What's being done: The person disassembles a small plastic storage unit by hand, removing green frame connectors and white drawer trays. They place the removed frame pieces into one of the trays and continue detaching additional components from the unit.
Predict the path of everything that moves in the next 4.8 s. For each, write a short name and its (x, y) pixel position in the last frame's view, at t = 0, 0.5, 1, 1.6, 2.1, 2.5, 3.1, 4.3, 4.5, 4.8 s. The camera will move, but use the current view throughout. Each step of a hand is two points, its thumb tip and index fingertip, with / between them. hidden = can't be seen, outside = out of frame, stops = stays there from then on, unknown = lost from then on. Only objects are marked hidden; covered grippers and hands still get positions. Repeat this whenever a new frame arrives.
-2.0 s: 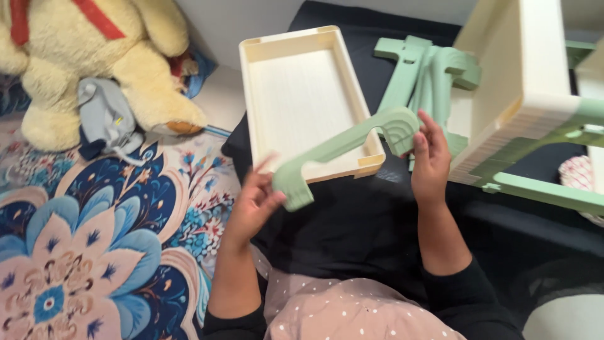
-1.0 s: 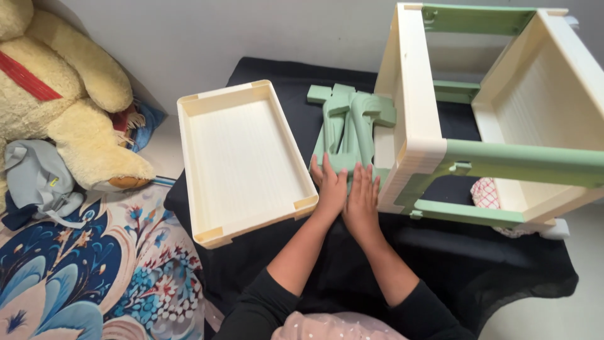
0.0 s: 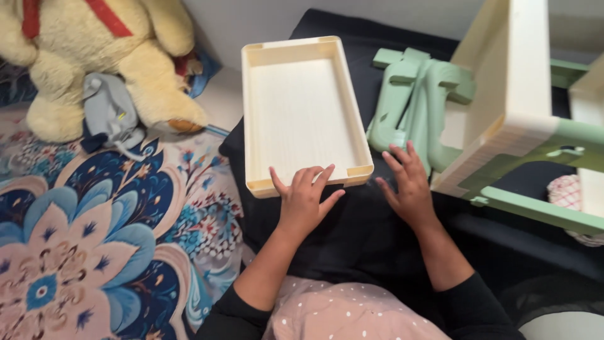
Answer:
green curved plastic handle: (387, 106) (387, 106) (387, 106) (387, 106) (385, 91) (391, 93) (394, 99) (410, 90) (410, 88) (409, 96)
bundle of green plastic frame pieces: (421, 109) (421, 109) (421, 109) (421, 109) (414, 100) (416, 103) (416, 105) (429, 90) (429, 89) (425, 97)
cream plastic tray: (304, 113) (286, 129) (307, 82) (324, 70) (328, 57) stops
left hand: (341, 193)/(331, 166) (296, 207)/(281, 195) (320, 148)/(310, 135) (333, 132)/(321, 122) (401, 119)/(388, 91) (398, 103)/(375, 92) (407, 108)/(386, 98) (424, 106)/(409, 81) (420, 106)/(407, 81) (419, 105)/(408, 87)
right hand: (379, 179)/(385, 153) (319, 219)/(310, 195) (330, 155)/(325, 137) (350, 144)/(351, 121) (391, 145)/(427, 122) (422, 112)/(442, 100) (426, 108)/(442, 97) (425, 97)/(452, 83) (424, 94)/(452, 79) (422, 89)/(451, 80)

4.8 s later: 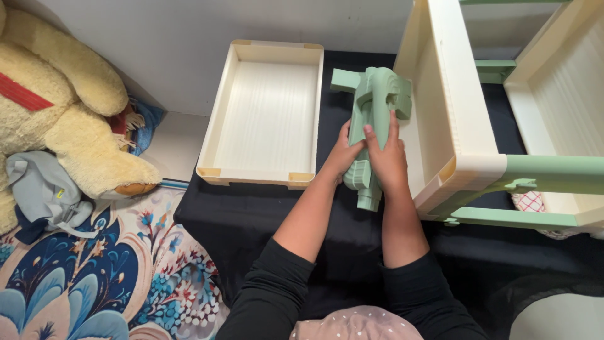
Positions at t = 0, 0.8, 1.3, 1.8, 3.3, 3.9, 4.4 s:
green curved plastic handle: (358, 130) (353, 131) (352, 129) (356, 118) hidden hidden hidden
bundle of green plastic frame pieces: (373, 132) (367, 133) (367, 132) (371, 113) (273, 114) (276, 102) (274, 104)
left hand: (369, 138)/(356, 119) (373, 142)/(350, 120) (369, 145)/(349, 116) (374, 143)/(353, 105) (264, 139)/(250, 118) (275, 153)/(267, 134) (270, 152)/(262, 148)
right hand: (367, 125)/(394, 109) (380, 124)/(389, 122) (361, 133)/(378, 121) (367, 128)/(385, 114) (274, 151)/(288, 110) (283, 157)/(286, 124) (281, 182)/(268, 161)

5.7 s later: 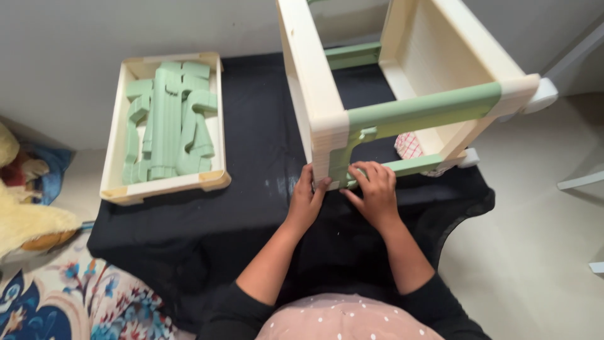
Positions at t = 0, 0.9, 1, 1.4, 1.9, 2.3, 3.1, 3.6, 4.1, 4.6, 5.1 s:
cream plastic tray: (310, 85) (304, 96) (305, 95) (304, 97) (299, 84) (296, 80) (296, 79) (298, 98) (305, 99) (303, 95) (292, 105)
green and cream wheeled storage frame: (415, 90) (402, 98) (402, 98) (404, 97) (401, 92) (401, 81) (401, 81) (398, 106) (423, 119) (438, 117) (409, 109)
left hand: (329, 177)/(322, 165) (328, 180)/(312, 161) (329, 180)/(314, 164) (328, 181)/(315, 158) (349, 132)/(339, 111) (343, 135)/(339, 121) (335, 141)/(332, 126) (315, 188)/(304, 175) (305, 181)/(297, 163) (300, 178)/(293, 161) (316, 202)/(301, 189)
right hand: (345, 190)/(352, 168) (326, 178)/(337, 176) (327, 178)/(339, 177) (331, 181)/(341, 170) (331, 149)/(346, 118) (333, 156)/(349, 130) (339, 156)/(333, 114) (333, 191)/(349, 169) (325, 195)/(339, 180) (332, 191)/(346, 175) (332, 203)/(351, 192)

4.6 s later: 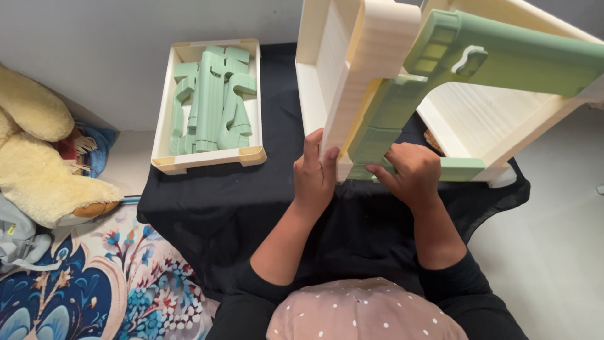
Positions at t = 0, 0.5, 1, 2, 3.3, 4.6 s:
cream plastic tray: (340, 71) (324, 85) (327, 84) (330, 104) (352, 112) (355, 102)
green and cream wheeled storage frame: (481, 80) (446, 85) (446, 82) (437, 93) (451, 70) (358, 9)
left hand: (334, 147)/(327, 133) (343, 180)/(329, 167) (341, 172)/(330, 139) (355, 193)/(348, 171) (298, 66)/(284, 60) (234, 116)/(227, 125)
right hand: (363, 164)/(377, 150) (359, 181)/(378, 172) (407, 170)/(437, 147) (340, 156)/(396, 131) (392, 174)/(453, 142) (461, 124)/(536, 91)

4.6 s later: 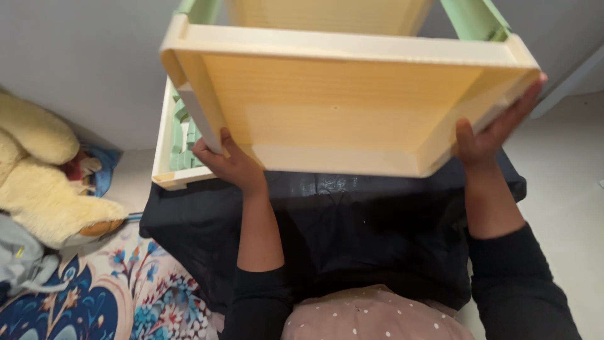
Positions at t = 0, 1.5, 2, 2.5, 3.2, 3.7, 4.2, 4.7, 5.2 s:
cream plastic tray: (344, 109) (495, 83) (484, 92) (488, 90) (499, 94) (504, 101) (512, 118) (508, 109) (487, 104)
green and cream wheeled storage frame: (340, 14) (360, 78) (362, 82) (362, 80) (360, 78) (357, 78) (370, 99) stops
left hand: (223, 130)/(218, 139) (445, 188)/(439, 167) (427, 162)/(424, 145) (426, 162)/(419, 155) (420, 161)/(423, 149) (415, 157)/(418, 146) (432, 189)/(418, 169) (500, 198)/(482, 161) (522, 175)/(519, 128)
right hand: (459, 124)/(536, 85) (461, 165)/(475, 137) (457, 161)/(457, 144) (455, 167)/(458, 147) (471, 173)/(472, 155) (467, 180)/(483, 159) (471, 203)/(489, 183) (467, 207)/(473, 187) (478, 196)/(462, 179)

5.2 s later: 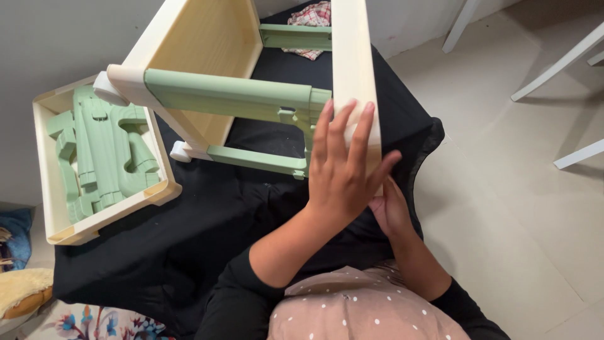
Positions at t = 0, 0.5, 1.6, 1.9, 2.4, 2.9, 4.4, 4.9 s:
cream plastic tray: (357, 85) (400, 95) outside (67, 155) (72, 147) (56, 143) stops
green and cream wheeled storage frame: (234, 90) (234, 90) (234, 90) (234, 90) (234, 90) (234, 90) (286, 117) (277, 117)
left hand: (393, 156)/(368, 113) (364, 183)/(350, 148) outside (32, 234)/(1, 226) (47, 231)/(22, 236) (69, 231)/(1, 243) (252, 186)/(218, 168) (231, 170)/(201, 146)
right hand: (386, 172)/(371, 158) (409, 189)/(406, 173) (122, 232)/(104, 214) (145, 209)/(140, 190) (159, 215)/(141, 171) (157, 210)/(143, 170) (388, 148)/(381, 130) (360, 141)/(387, 110)

